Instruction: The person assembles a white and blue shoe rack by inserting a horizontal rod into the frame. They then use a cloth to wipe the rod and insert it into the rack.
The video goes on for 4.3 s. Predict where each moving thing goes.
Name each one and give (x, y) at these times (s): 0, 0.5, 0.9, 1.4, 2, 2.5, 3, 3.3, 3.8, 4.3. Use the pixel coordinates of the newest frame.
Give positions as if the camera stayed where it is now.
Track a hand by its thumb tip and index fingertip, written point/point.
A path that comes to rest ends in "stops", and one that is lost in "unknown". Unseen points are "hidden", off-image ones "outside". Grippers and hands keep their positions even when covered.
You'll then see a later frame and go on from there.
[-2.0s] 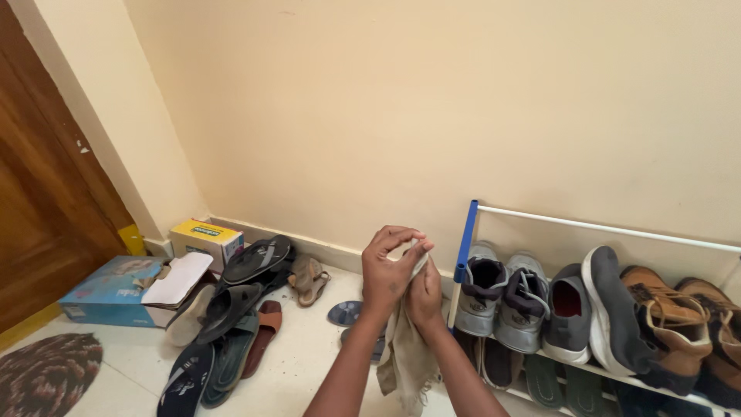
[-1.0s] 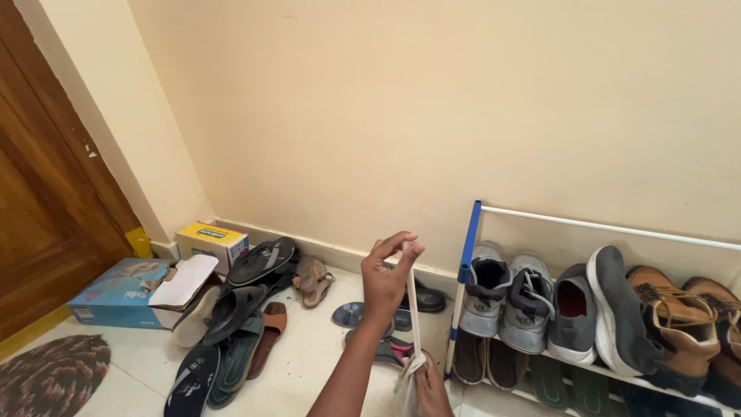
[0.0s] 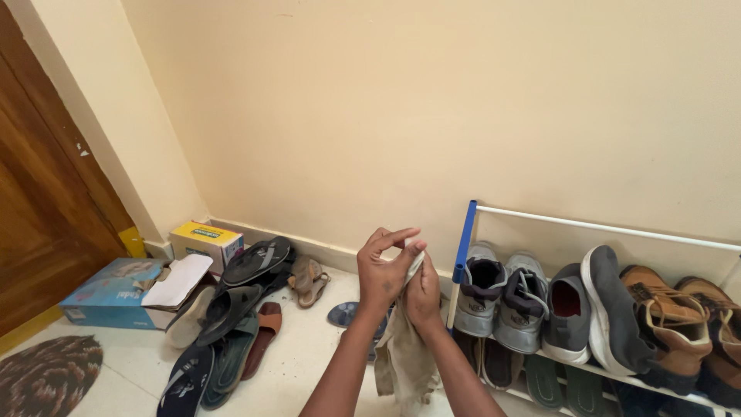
white plastic rod: (416, 259) (402, 297) (395, 333) (404, 286) (373, 313) (382, 291) (381, 271) (378, 287) (375, 301) (370, 300)
beige cloth: (405, 353) (401, 373) (441, 385) (387, 372) (374, 389) (377, 359) (378, 356) (377, 365) (379, 399) (373, 392)
left hand: (423, 244)/(416, 229) (403, 242)/(400, 233) (371, 265)/(358, 252) (399, 228)/(396, 260) (361, 232)/(362, 264) (376, 230)/(376, 262) (375, 225)/(375, 254) (371, 220)/(371, 250) (356, 215)/(356, 245) (346, 215)/(348, 246)
right hand: (417, 259)/(407, 244) (406, 319)/(398, 318) (420, 359)/(415, 349) (398, 291)/(402, 267) (380, 349)/(373, 342) (392, 309)/(384, 297) (391, 277)/(375, 276) (388, 298)/(376, 306) (395, 349)/(383, 359) (387, 335)/(377, 352)

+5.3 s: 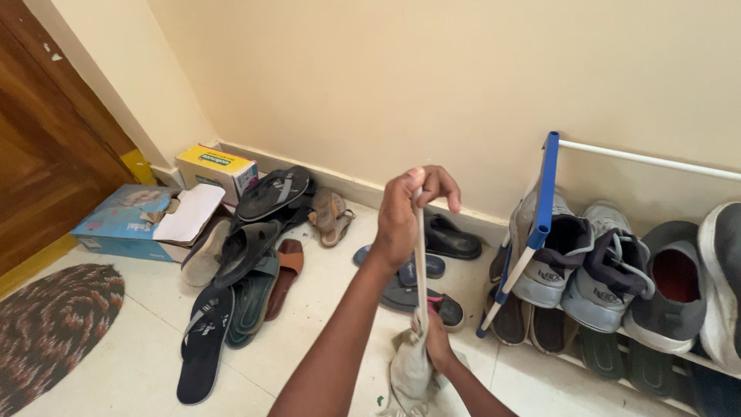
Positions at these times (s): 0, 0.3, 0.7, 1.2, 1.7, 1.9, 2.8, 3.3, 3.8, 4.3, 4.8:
white plastic rod: (420, 269) (419, 276) (472, 218) (479, 220) (436, 245) (430, 259) (441, 274) (433, 241) (424, 160) (592, 77) outside
beige cloth: (411, 371) (411, 374) (453, 310) (464, 309) (437, 322) (431, 347) (425, 362) (479, 324) (447, 373) (481, 386) (481, 386)
left hand: (411, 170)/(412, 197) (408, 179)/(407, 211) (469, 177)/(470, 200) (481, 172)/(488, 194) (441, 154)/(436, 182) (431, 152)/(429, 182) (453, 196)/(452, 225) (449, 251)/(435, 257) (452, 164)/(432, 187) (642, 102)/(636, 124) (574, 191)/(527, 163)
right hand: (425, 312)/(418, 324) (430, 311)/(421, 330) (481, 207)/(458, 209) (485, 212)/(461, 214) (440, 246)/(430, 270) (431, 274)/(423, 294) (456, 318)/(444, 312) (547, 278)/(528, 268) (475, 294)/(470, 280) (683, 250)/(656, 216) outside

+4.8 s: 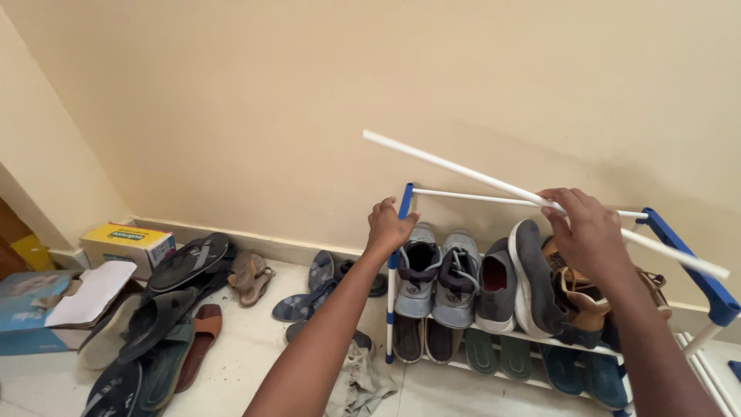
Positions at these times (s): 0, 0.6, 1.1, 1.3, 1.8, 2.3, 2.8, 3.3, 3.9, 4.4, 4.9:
white plastic rod: (544, 203) (582, 225) (561, 225) (558, 223) (553, 219) (555, 217) (534, 218) (547, 220) stops
left hand: (418, 214)/(390, 199) (411, 220)/(389, 189) (404, 216)/(399, 200) (402, 217)/(399, 201) (402, 217)/(398, 200) (404, 217)/(410, 198) stops
right hand: (546, 210)/(544, 198) (568, 229)/(561, 219) (553, 229)/(544, 218) (551, 227)/(542, 218) (545, 223)/(536, 215) (542, 220)/(532, 210) (633, 241)/(678, 209) (664, 247)/(689, 240) (670, 252)/(685, 247) (673, 251)/(686, 245) (669, 252)/(694, 257)

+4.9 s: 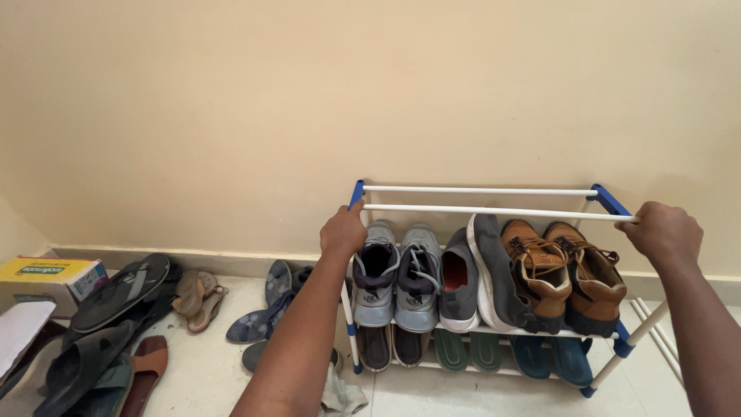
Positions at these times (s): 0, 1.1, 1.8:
right hand: (617, 227)/(638, 230) (619, 241)/(646, 238) (628, 241)/(653, 245)

